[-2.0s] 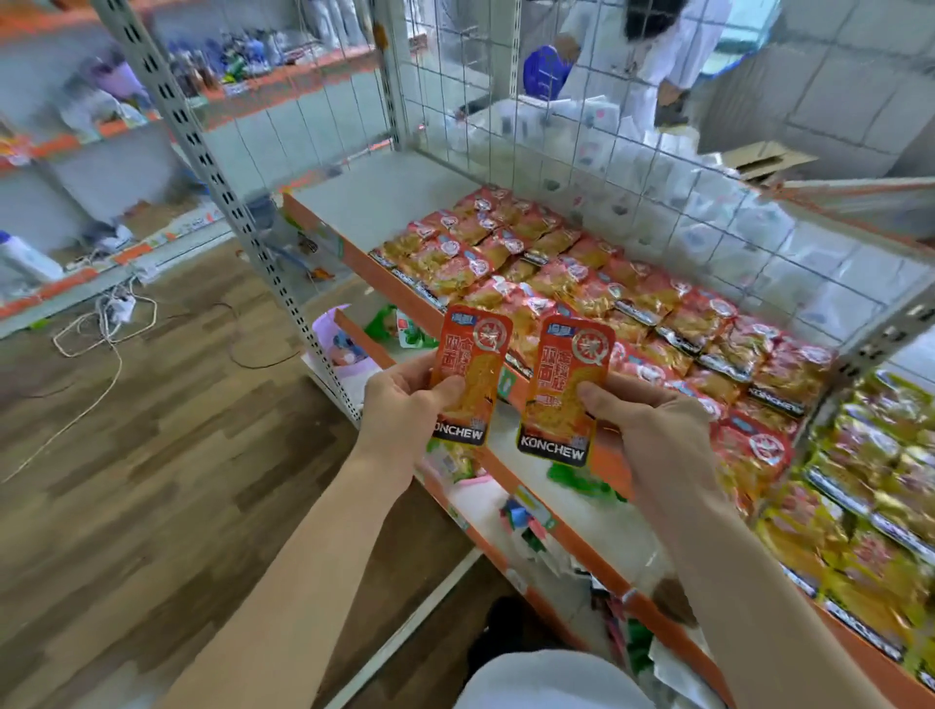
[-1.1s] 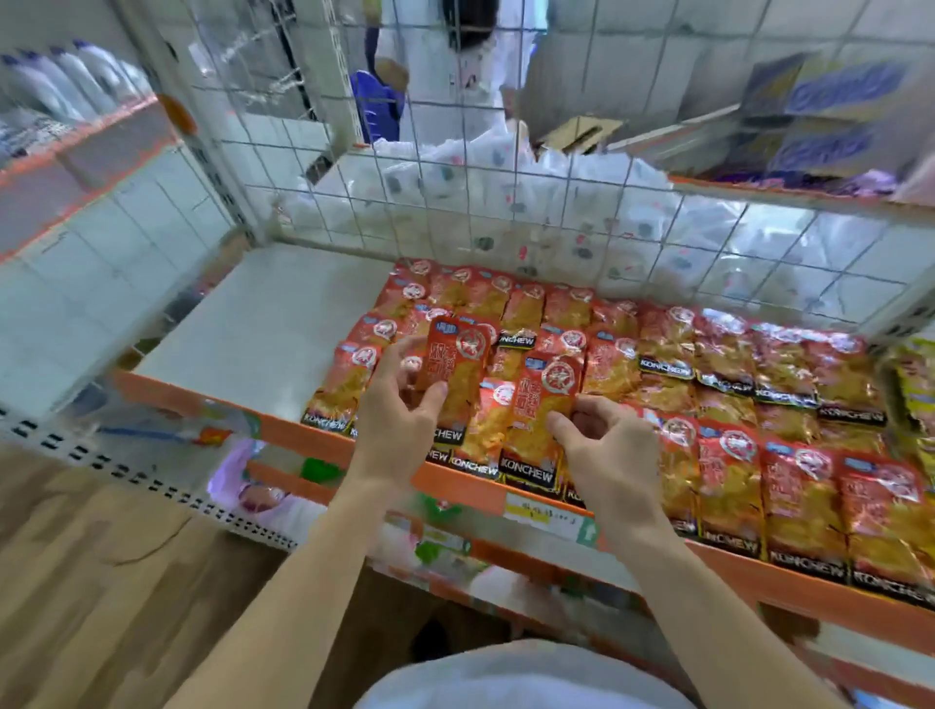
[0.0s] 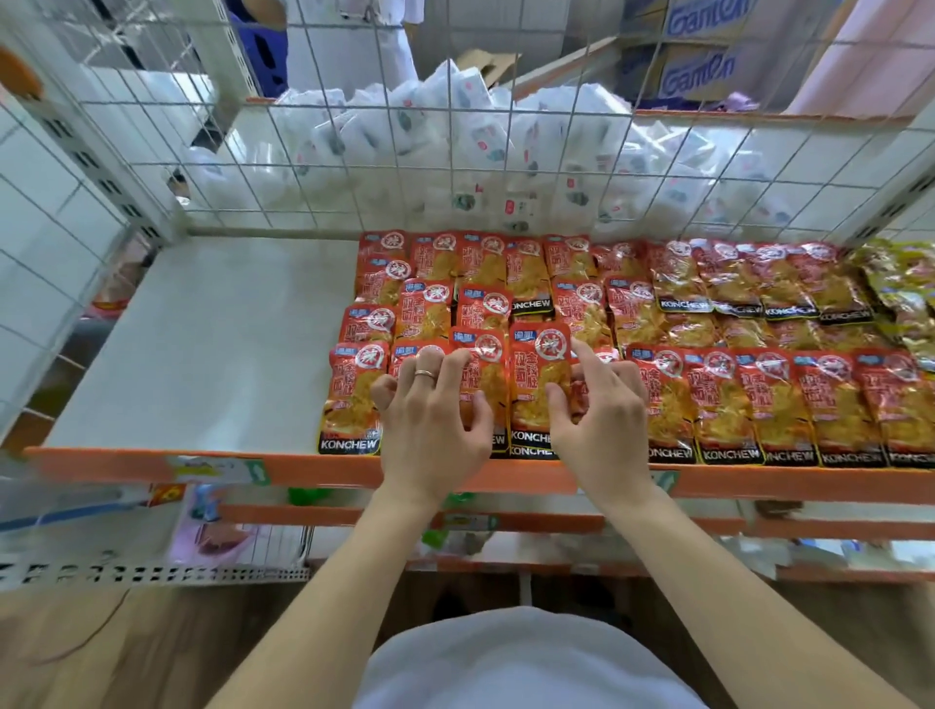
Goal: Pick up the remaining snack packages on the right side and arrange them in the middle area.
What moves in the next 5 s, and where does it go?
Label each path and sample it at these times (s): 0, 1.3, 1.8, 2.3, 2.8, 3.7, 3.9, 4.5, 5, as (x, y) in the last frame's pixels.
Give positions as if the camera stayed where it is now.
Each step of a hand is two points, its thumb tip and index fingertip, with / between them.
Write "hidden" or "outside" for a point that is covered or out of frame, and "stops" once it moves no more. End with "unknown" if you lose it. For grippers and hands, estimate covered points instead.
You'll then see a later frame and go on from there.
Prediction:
left hand: (479, 397)/(464, 359) (495, 414)/(488, 360) (494, 405)/(494, 348) (506, 420)/(496, 352) (507, 420)/(496, 355) (607, 432)/(610, 376) (608, 433)/(611, 380) (638, 389)/(630, 328) outside
right hand: (547, 388)/(576, 340) (520, 405)/(530, 349) (526, 406)/(525, 349) (528, 417)/(525, 357) (527, 421)/(523, 362) (652, 418)/(647, 362) (653, 418)/(647, 364) (706, 389)/(726, 322) outside

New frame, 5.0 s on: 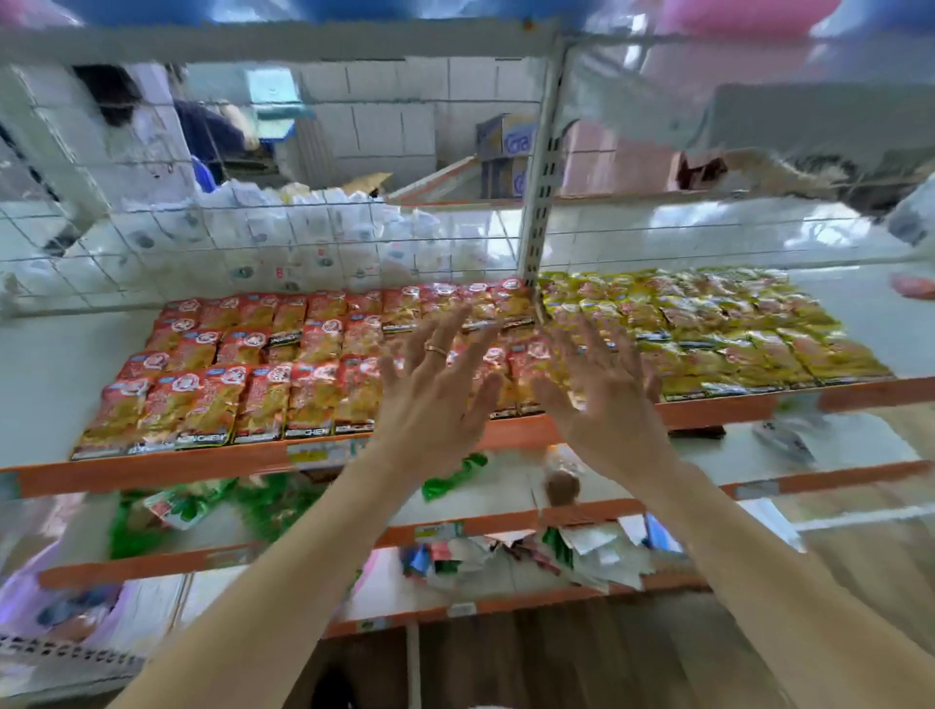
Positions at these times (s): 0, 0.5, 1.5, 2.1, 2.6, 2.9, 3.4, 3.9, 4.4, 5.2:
red Konchew snack packet: (915, 285) (915, 285) (915, 285) (915, 285) (915, 285) (915, 285) (915, 285) (907, 289) (897, 289) (708, 408)
left hand: (495, 376)/(492, 325) (669, 403)/(655, 349) (726, 339)/(721, 301) (858, 348)/(834, 313) (894, 364)/(858, 331) (890, 341)/(856, 312) (915, 327)/(896, 294) outside/(901, 295) (912, 321)/(869, 292) (727, 454)/(663, 411)
right hand: (537, 376)/(549, 321) (731, 393)/(735, 335) (760, 337)/(765, 307) (901, 335)/(886, 307) (931, 352)/(914, 318) (934, 337)/(919, 306) outside (931, 295)/(918, 284) (926, 270)/(909, 285) (719, 390)/(713, 388)

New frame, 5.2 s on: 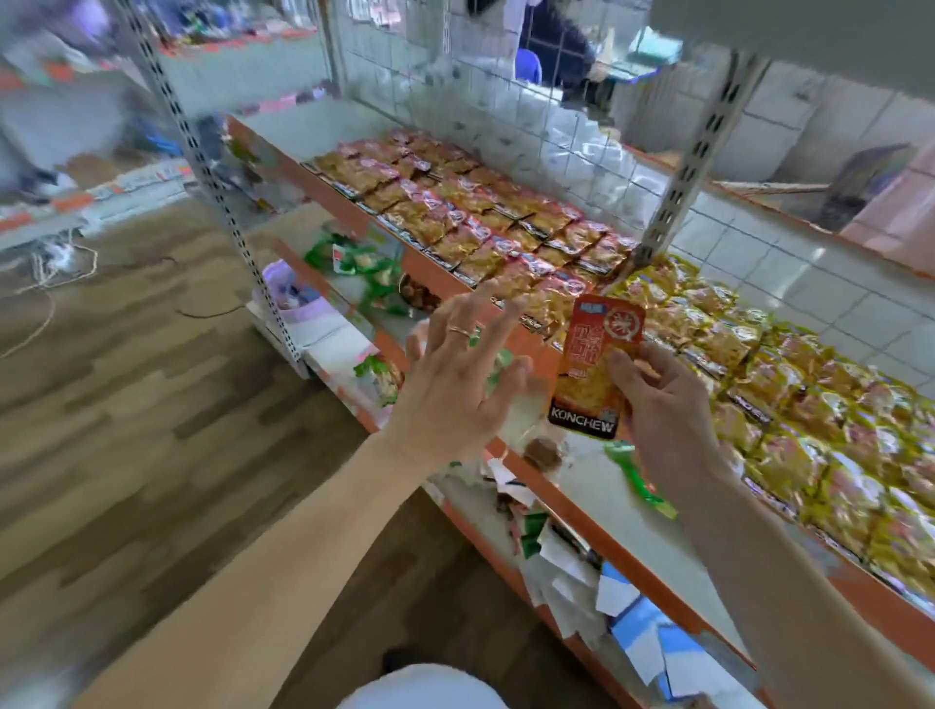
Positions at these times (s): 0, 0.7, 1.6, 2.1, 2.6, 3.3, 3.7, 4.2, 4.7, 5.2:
red Konchew snack packet: (596, 365) (442, 278) (483, 174) (498, 185) stops
left hand: (524, 355)/(520, 298) (385, 255)/(393, 216) (449, 162)/(462, 143) (471, 169)/(489, 151) (465, 177)/(485, 166) (456, 153)/(479, 142) (408, 202)/(429, 198) (369, 147)/(381, 143) stops
right hand: (611, 350)/(605, 344) (455, 276)/(453, 266) (491, 170)/(492, 170) (507, 174)/(514, 181) (473, 186)/(499, 171) (462, 173)/(489, 160) (410, 204)/(444, 195) (366, 161)/(398, 151) (362, 164)/(393, 155) (363, 156)/(397, 154)

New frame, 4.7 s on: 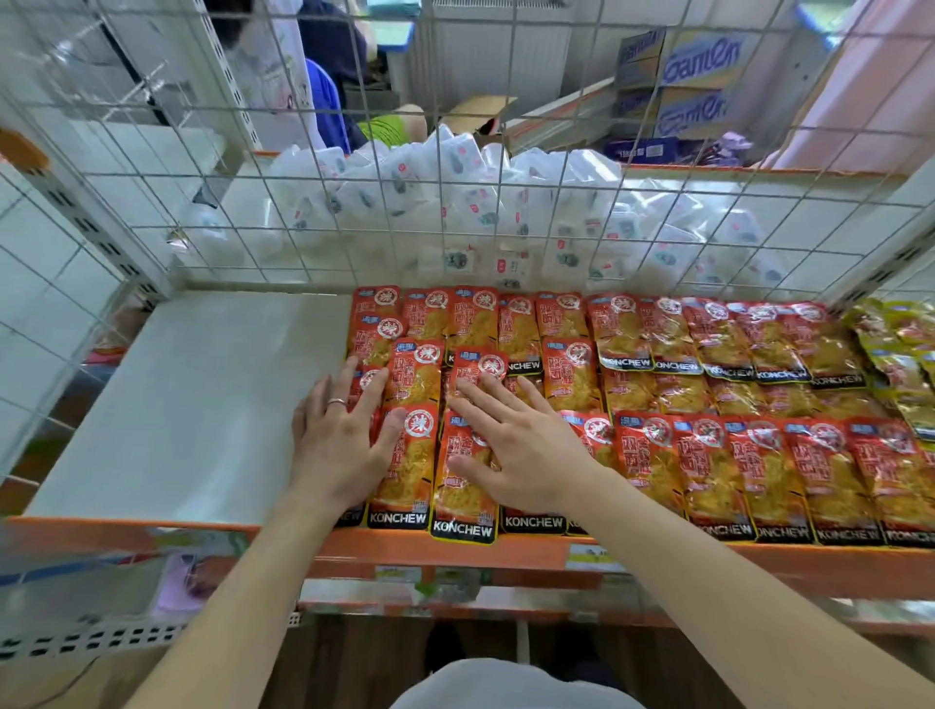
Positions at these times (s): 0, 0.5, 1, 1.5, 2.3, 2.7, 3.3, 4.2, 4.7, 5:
left hand: (397, 408)/(381, 368) (403, 411)/(386, 369) (540, 414)/(516, 359) outside/(868, 452) outside outside outside outside outside outside
right hand: (448, 454)/(449, 388) (458, 450)/(458, 384) (580, 443)/(584, 370) outside outside outside outside outside outside outside

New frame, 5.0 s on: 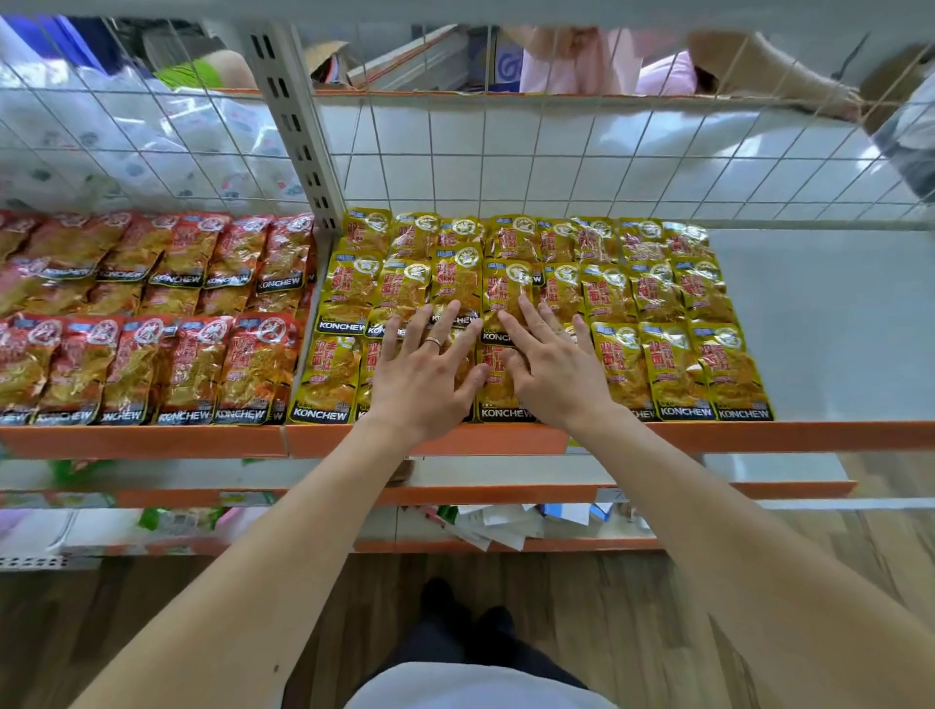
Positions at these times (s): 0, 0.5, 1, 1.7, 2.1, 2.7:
left hand: (485, 360)/(477, 312) (535, 389)/(531, 339) (588, 392)/(601, 358) (628, 379)/(630, 336) (640, 311)/(636, 269) (625, 285)/(614, 245)
right hand: (506, 347)/(500, 306) (544, 366)/(544, 323) (649, 382)/(658, 328) (659, 332)/(658, 291) (647, 288)/(652, 250) (638, 282)/(640, 243)

